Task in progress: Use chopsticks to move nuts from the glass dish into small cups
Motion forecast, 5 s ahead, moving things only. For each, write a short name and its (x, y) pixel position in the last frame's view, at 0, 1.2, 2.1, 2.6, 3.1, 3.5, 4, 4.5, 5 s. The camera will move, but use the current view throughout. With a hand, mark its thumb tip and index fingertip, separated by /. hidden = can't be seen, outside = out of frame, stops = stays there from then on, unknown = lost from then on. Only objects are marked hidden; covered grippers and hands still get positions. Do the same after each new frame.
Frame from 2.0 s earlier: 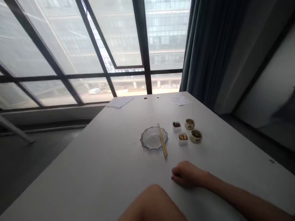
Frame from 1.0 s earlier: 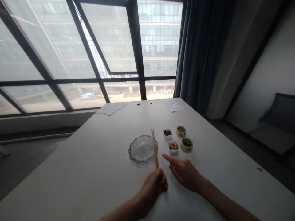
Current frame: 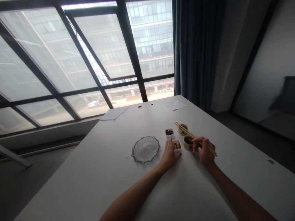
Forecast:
pair of wooden chopsticks: (195, 138) (191, 144) (202, 134) (200, 136) (196, 139) (183, 149) (181, 150) (168, 156) (170, 156)
small square white plastic container: (170, 134) (170, 134) (170, 134) (169, 132) (142, 140) (141, 141) (141, 142) (149, 145) (141, 141)
left hand: (182, 154)/(175, 138) (144, 147)/(149, 145) (178, 149)/(173, 136) (170, 129)/(169, 127) (143, 145)/(147, 136) (137, 143)/(147, 142) (142, 146)/(144, 136) (145, 149)/(154, 139) (136, 145)/(147, 140)
right hand: (207, 139)/(194, 142) (202, 145)/(190, 149) (214, 136)/(200, 140) (213, 137)/(198, 139) (212, 141)/(195, 143) (197, 147)/(184, 149) (190, 147)/(182, 151) (169, 158)/(165, 160) (175, 155)/(169, 158)

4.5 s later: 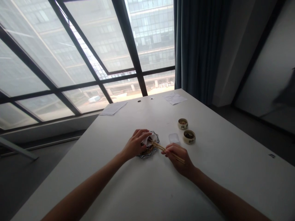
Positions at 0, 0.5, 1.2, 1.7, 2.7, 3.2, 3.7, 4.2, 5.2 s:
pair of wooden chopsticks: (166, 150) (168, 151) (160, 150) (194, 130) (204, 126) (207, 125) (210, 125) (201, 130) (206, 128)
small square white plastic container: (147, 140) (140, 135) (138, 139) (152, 125) (170, 128) stops
small beige ceramic cup: (183, 124) (183, 124) (183, 124) (183, 124) (183, 124) (183, 124) (182, 121) (147, 128) (161, 119)
left hand: (143, 144)/(152, 134) (135, 140)/(146, 135) (135, 142)/(144, 136) (154, 127)/(153, 123) (174, 133)/(174, 129) (178, 122)/(177, 118) (184, 119)/(184, 116) (147, 134)/(152, 122) (163, 121)/(163, 113)
right hand: (167, 153)/(163, 154) (173, 150)/(168, 153) (159, 148)/(156, 154) (202, 128)/(195, 130) (215, 124)/(207, 126) (220, 124)/(211, 125) (223, 123)/(214, 125) (212, 128)/(203, 130) (218, 126)/(209, 127)

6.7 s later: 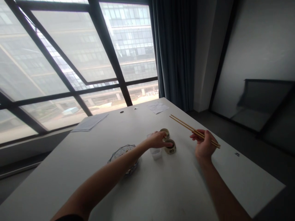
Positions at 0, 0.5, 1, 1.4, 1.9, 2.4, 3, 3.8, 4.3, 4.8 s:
pair of wooden chopsticks: (194, 131) (191, 131) (166, 145) (133, 161) (133, 161) (139, 158) (140, 160) (130, 162) (129, 165) (130, 161)
small beige ceramic cup: (171, 147) (171, 143) (128, 146) (119, 156) (118, 155) (119, 153) (113, 154) (115, 153) (117, 150) (115, 149)
left hand: (167, 139)/(166, 136) (171, 142)/(170, 138) (131, 152)/(132, 138) (118, 163)/(125, 149) (115, 159)/(127, 149) (116, 155)/(128, 150) (121, 158)/(118, 146) (123, 157)/(119, 144) (119, 155)/(123, 147) (117, 152)/(124, 148)
right hand: (204, 130)/(198, 131) (202, 130)/(196, 131) (180, 139)/(171, 143) (132, 157)/(131, 163) (130, 155)/(131, 162) (138, 150)/(137, 158) (141, 151)/(138, 159) (127, 159)/(126, 170) (125, 161)/(123, 170) (127, 159)/(124, 164)

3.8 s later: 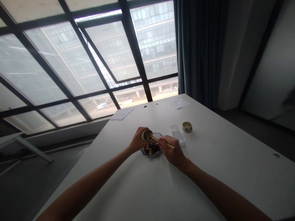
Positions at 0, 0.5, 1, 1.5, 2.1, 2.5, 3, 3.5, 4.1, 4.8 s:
pair of wooden chopsticks: (161, 142) (161, 143) (161, 141) (173, 138) (234, 137) (209, 149) (171, 140) (163, 138) (162, 138) (238, 140)
small beige ceramic cup: (147, 135) (148, 134) (146, 133) (145, 132) (180, 135) (177, 133) (152, 133) (146, 132) (146, 133) (189, 129)
left hand: (152, 140)/(149, 129) (148, 138)/(152, 133) (146, 136)/(152, 133) (150, 137)/(147, 126) (183, 142)/(185, 127) (180, 138)/(181, 125) (153, 136)/(157, 130) (147, 135)/(151, 131) (148, 135)/(151, 131) (191, 128)/(190, 123)
right hand: (160, 139)/(158, 147) (158, 139)/(156, 147) (159, 139)/(156, 143) (175, 133)/(169, 137) (248, 136)/(234, 134) (216, 143)/(204, 147) (168, 134)/(168, 144) (160, 132)/(159, 139) (157, 132)/(157, 139) (251, 137)/(237, 137)

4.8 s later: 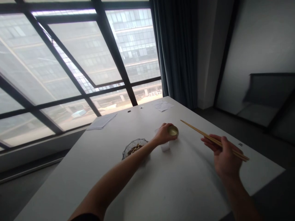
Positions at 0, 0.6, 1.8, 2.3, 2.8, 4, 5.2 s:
pair of wooden chopsticks: (211, 139) (212, 139) (208, 139) (208, 139) (208, 139) (146, 145) (138, 140)
small beige ceramic cup: (173, 131) (178, 138) (178, 138) (178, 138) (178, 138) (176, 138) (176, 138)
left hand: (174, 131)/(173, 126) (179, 136)/(178, 133) (172, 126)/(171, 123) (173, 126)/(172, 122) (180, 137)/(179, 133) (161, 183)/(167, 181) (152, 176)/(159, 178)
right hand: (220, 135)/(211, 136) (220, 136)/(210, 137) (215, 135)/(207, 136) (216, 136)/(208, 137) (216, 136)/(208, 137) (142, 139)/(145, 146) (133, 134)/(138, 144)

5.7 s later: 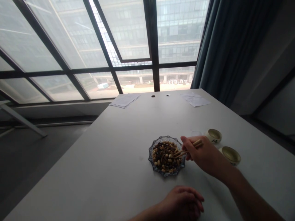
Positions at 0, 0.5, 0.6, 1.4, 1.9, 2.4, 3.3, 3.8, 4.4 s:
pair of wooden chopsticks: (187, 150) (176, 157) (173, 159) (192, 147) (180, 144) (174, 147) (221, 164) outside (209, 170)
left hand: (195, 200)/(201, 202) (196, 200)/(200, 201) (196, 200)/(200, 200) (195, 200)/(198, 198) (196, 201)/(199, 199) (197, 201)/(200, 199) (199, 203)/(201, 199) stops

